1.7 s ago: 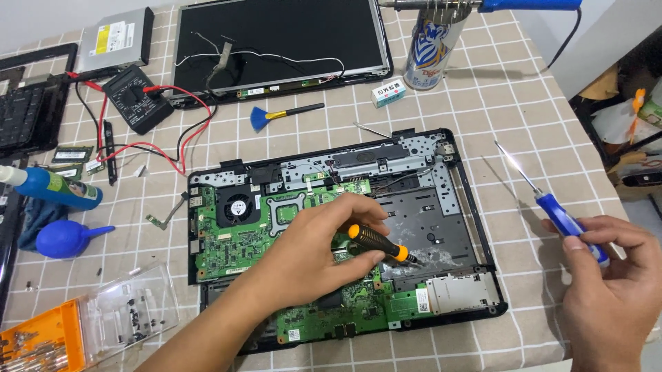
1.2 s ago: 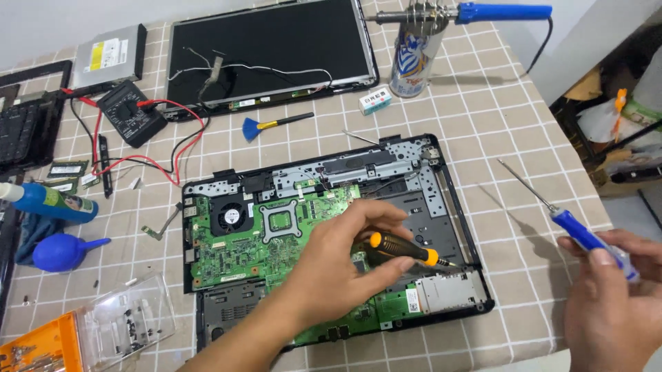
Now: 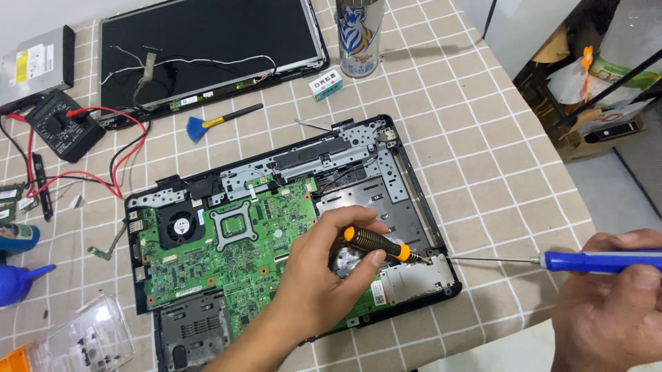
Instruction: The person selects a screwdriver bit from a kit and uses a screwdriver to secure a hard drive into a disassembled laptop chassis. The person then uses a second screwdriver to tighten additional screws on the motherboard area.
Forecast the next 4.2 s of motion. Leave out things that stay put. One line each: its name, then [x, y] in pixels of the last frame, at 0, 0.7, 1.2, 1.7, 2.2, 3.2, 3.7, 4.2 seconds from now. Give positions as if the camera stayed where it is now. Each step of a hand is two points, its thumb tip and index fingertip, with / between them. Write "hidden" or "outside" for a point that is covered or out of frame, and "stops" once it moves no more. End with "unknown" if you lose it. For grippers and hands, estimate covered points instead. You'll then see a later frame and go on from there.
blue-handled screwdriver: [574, 261] [547, 263] [542, 262] [543, 262] [528, 261] [559, 257] [584, 256] [583, 255]
orange and black screwdriver: [383, 245] [376, 249] [375, 249] [374, 248] [374, 250] [372, 255] [394, 258] [386, 259]
left hand: [378, 254]/[374, 216] [370, 259]/[371, 222] [370, 260]/[372, 221] [367, 260]/[369, 220] [367, 260]/[369, 221] [372, 265]/[371, 231] [397, 270]/[401, 232] [387, 272]/[385, 230]
right hand: [637, 257]/[630, 257] [596, 255]/[598, 238] [577, 266]/[643, 219] [578, 269]/[648, 221] [549, 265]/[618, 214] [613, 247]/[600, 241] [654, 249]/[639, 239] [653, 254]/[634, 241]

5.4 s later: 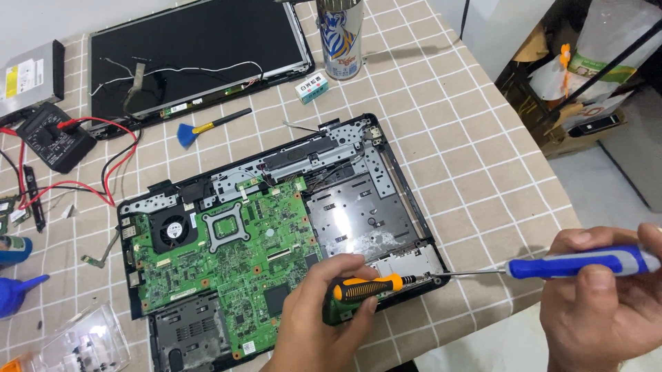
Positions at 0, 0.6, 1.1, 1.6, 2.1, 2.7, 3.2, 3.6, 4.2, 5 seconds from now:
blue-handled screwdriver: [550, 267] [548, 269] [542, 270] [539, 271] [540, 272] [537, 272] [529, 272] [531, 270] [507, 273] [387, 287]
orange and black screwdriver: [373, 287] [377, 287] [378, 288] [379, 288] [379, 287] [379, 287] [381, 285] [375, 283] [278, 277] [249, 296]
left hand: [373, 301]/[360, 258] [376, 299]/[365, 259] [378, 300]/[367, 262] [378, 300]/[368, 262] [379, 300]/[368, 261] [378, 300]/[368, 260] [381, 298]/[370, 256] [377, 294]/[361, 252] [266, 284]/[246, 247] [241, 303]/[222, 265]
right hand: [592, 262]/[638, 224] [591, 270]/[642, 232] [579, 274]/[636, 235] [575, 277]/[628, 237] [576, 281]/[631, 239] [573, 276]/[626, 239] [563, 278]/[616, 238] [569, 274]/[620, 237] [550, 262]/[545, 254] [415, 288]/[444, 256]

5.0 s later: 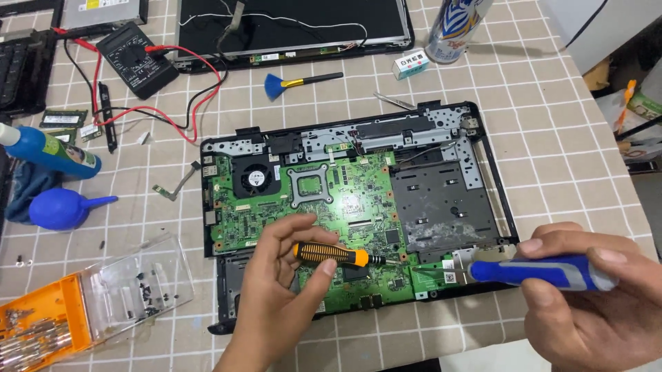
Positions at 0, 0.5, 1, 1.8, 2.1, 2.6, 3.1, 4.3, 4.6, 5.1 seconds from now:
blue-handled screwdriver: [509, 272] [505, 271] [501, 279] [474, 271] [463, 259] [456, 267] [463, 276] [461, 263] [461, 266] [481, 243]
left hand: [330, 261]/[315, 220] [328, 261]/[315, 221] [327, 261]/[315, 221] [328, 262]/[317, 222] [329, 262]/[316, 220] [328, 261]/[317, 221] [328, 260]/[318, 221] [328, 262]/[318, 222] [328, 261]/[318, 222] [340, 271]/[339, 236]
right hand: [536, 279]/[605, 251] [528, 277]/[592, 252] [523, 293]/[581, 269] [535, 272]/[492, 248] [511, 259]/[485, 222] [491, 282]/[487, 233] [496, 283]/[488, 250] [473, 273]/[496, 220] [474, 267]/[494, 225] [513, 243]/[545, 200]

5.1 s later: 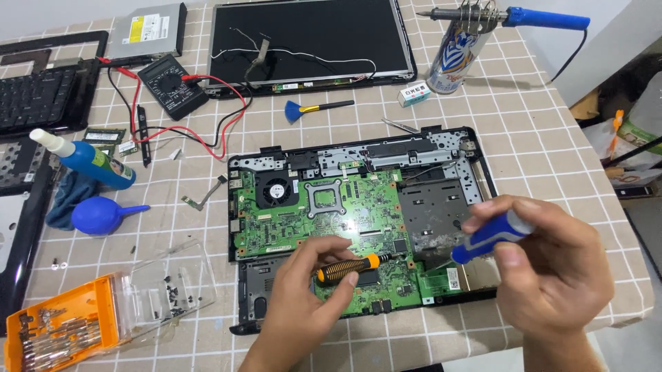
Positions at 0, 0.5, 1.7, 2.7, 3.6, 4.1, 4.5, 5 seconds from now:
blue-handled screwdriver: [476, 244] [502, 243] [538, 216] stops
small green circuit board with metal card cage: [465, 278] [465, 278] [465, 278] [469, 271] [474, 273] [475, 274] [476, 272] [416, 262]
left hand: [352, 275]/[351, 244] [354, 279]/[363, 262] [366, 286]/[373, 260] [423, 284]/[408, 283] [419, 278]/[411, 279] [418, 278]/[411, 282] [418, 276]/[414, 278] [393, 315]/[376, 228]
right hand: [504, 247]/[529, 209] [549, 243]/[573, 208] [536, 266]/[549, 235] [477, 288]/[466, 270] [483, 287]/[476, 275] [485, 291]/[474, 273] [486, 289]/[480, 271] [454, 274]/[448, 250]

